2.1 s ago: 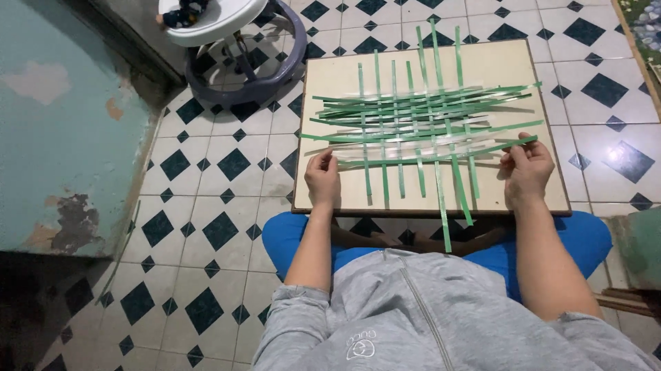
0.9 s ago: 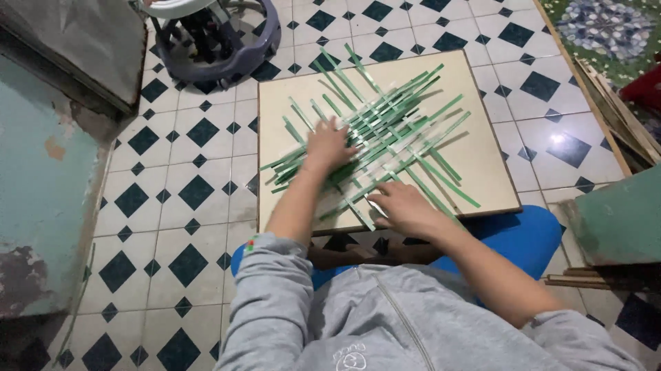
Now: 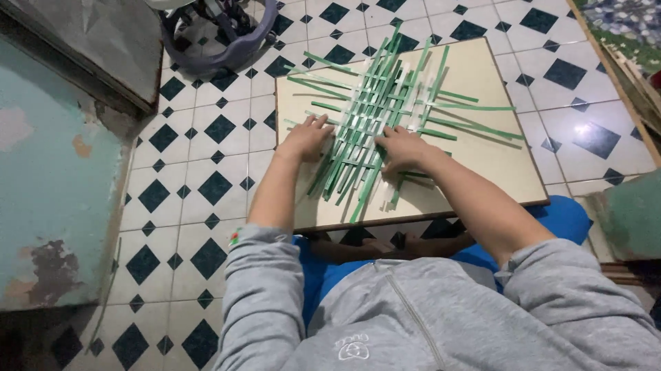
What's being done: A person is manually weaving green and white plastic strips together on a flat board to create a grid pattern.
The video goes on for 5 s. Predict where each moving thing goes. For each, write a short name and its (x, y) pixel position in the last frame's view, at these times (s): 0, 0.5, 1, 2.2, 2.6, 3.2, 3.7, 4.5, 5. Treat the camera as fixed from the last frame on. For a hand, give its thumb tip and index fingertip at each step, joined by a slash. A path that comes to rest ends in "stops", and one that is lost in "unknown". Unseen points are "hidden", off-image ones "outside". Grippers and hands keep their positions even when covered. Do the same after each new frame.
woven grid of green and white plastic strips: (377, 118) (381, 114) (383, 112) (388, 124) (381, 136) stops
left hand: (312, 154)/(334, 129) (317, 145)/(334, 124) (319, 140)/(335, 119) (332, 152)/(335, 141) (342, 178)/(340, 168) (337, 150)/(339, 151) (338, 153)/(337, 160) (337, 171)/(339, 154) (340, 158)/(337, 155)
right hand: (383, 173)/(375, 145) (391, 165)/(388, 147) (386, 162)/(384, 146) (400, 156)/(410, 124) (418, 159)/(410, 126) (414, 164)/(400, 140) (411, 167)/(398, 141) (410, 169)/(398, 142) (408, 163)/(400, 142)

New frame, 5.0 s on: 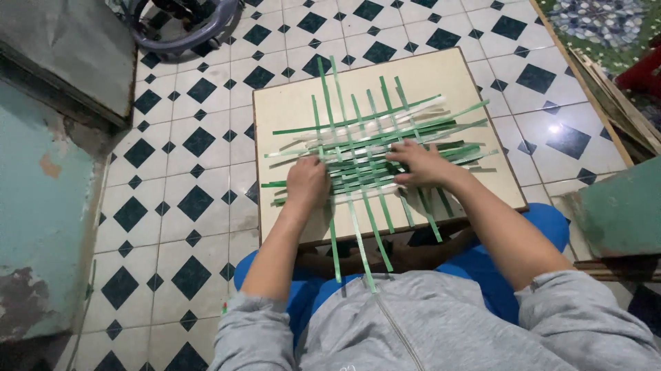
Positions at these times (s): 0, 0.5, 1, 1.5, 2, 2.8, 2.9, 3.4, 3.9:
left hand: (325, 177)/(322, 174) (361, 154)/(340, 131) (358, 155)/(339, 130) (359, 154)/(339, 130) (354, 223)/(343, 207) (376, 220)/(370, 173) (376, 221)/(369, 174) (368, 224)/(363, 172) (369, 222)/(360, 169)
right hand: (394, 182)/(385, 160) (390, 180)/(380, 130) (388, 180)/(384, 138) (382, 192)/(382, 159) (440, 194)/(441, 183) (373, 215)/(387, 181) (376, 214)/(386, 180) (389, 217)/(385, 182) (391, 217)/(385, 182)

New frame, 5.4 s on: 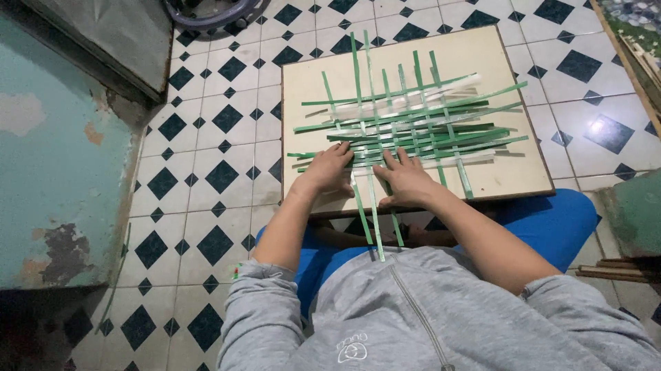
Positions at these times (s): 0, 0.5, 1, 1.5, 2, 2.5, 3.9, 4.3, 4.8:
left hand: (353, 196)/(353, 153) (338, 161)/(337, 128) (347, 142)/(332, 100) (338, 146)/(336, 106) (345, 149)/(351, 92) (345, 150)/(355, 95) (341, 145)/(339, 141) (338, 147)/(348, 108) (347, 165)/(360, 112)
right hand: (382, 206)/(373, 168) (367, 213)/(355, 175) (377, 197)/(368, 157) (409, 177)/(398, 127) (409, 175)/(400, 127) (410, 176)/(401, 127) (367, 157)/(354, 145) (391, 168)/(377, 125) (398, 175)/(381, 127)

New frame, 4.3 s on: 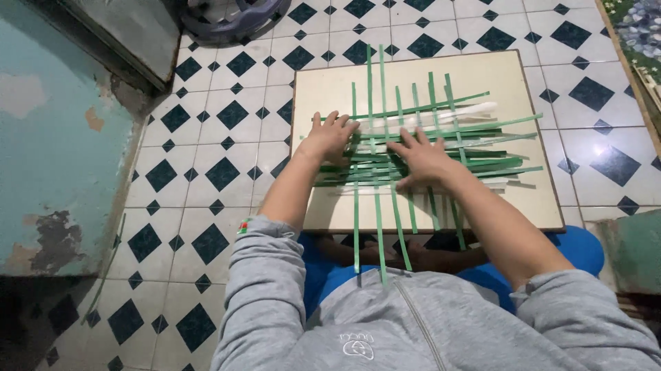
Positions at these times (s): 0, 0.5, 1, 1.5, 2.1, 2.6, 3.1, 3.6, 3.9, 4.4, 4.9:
woven grid of green and white plastic strips: (405, 149) (406, 151) (406, 150) (406, 151) (419, 155) (420, 148) (411, 145) (383, 159) (376, 154) (395, 143) (406, 145)
left hand: (346, 164)/(358, 125) (354, 186)/(371, 131) (364, 186)/(372, 128) (344, 198)/(360, 143) (359, 202)/(350, 157) (381, 212)/(370, 183) (389, 209)/(371, 181) (349, 216)/(330, 194) (349, 223)/(323, 204) (343, 201)/(344, 178) (349, 205)/(355, 184)
right hand: (399, 192)/(388, 146) (406, 200)/(391, 148) (400, 196)/(391, 146) (411, 201)/(392, 151) outside (562, 234)/(583, 215) (480, 191)/(484, 182) (447, 204)/(451, 186) (436, 189)/(444, 173) (439, 195)/(447, 174) (467, 200)/(469, 179)

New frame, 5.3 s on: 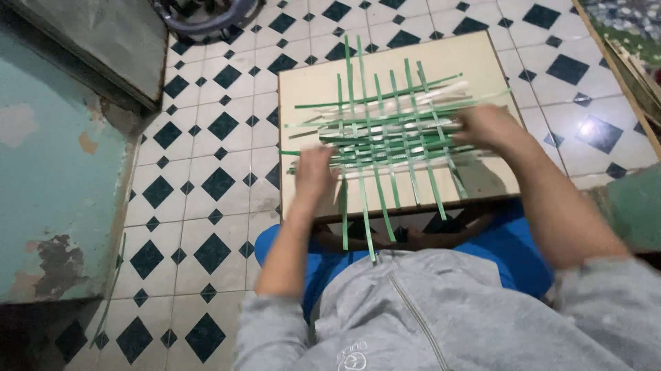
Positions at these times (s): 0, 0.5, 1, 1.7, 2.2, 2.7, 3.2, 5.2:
left hand: (337, 171)/(336, 151) (339, 170)/(341, 131) (342, 169)/(340, 129) (362, 190)/(359, 173) (362, 190)/(362, 175) (353, 177)/(348, 137) (352, 179)/(346, 134) (358, 187)/(348, 167)
right hand: (453, 142)/(462, 132) (437, 154)/(419, 108) (433, 156)/(419, 111) (449, 164)/(444, 148) (443, 168)/(438, 151) (452, 145)/(445, 124) (449, 148)/(438, 121) (378, 59)/(369, 34)

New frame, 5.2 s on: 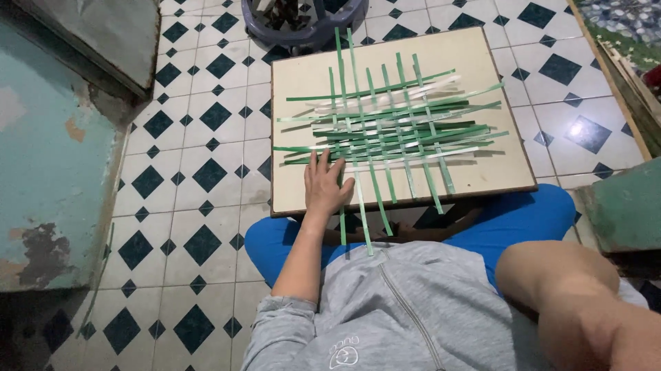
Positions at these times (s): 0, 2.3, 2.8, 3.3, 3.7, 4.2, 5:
left hand: (353, 182)/(344, 162) (355, 187)/(344, 168) (355, 186)/(344, 167) (354, 185)/(344, 166) (345, 188)/(332, 182) (335, 182)/(336, 176) (336, 174)/(342, 139)

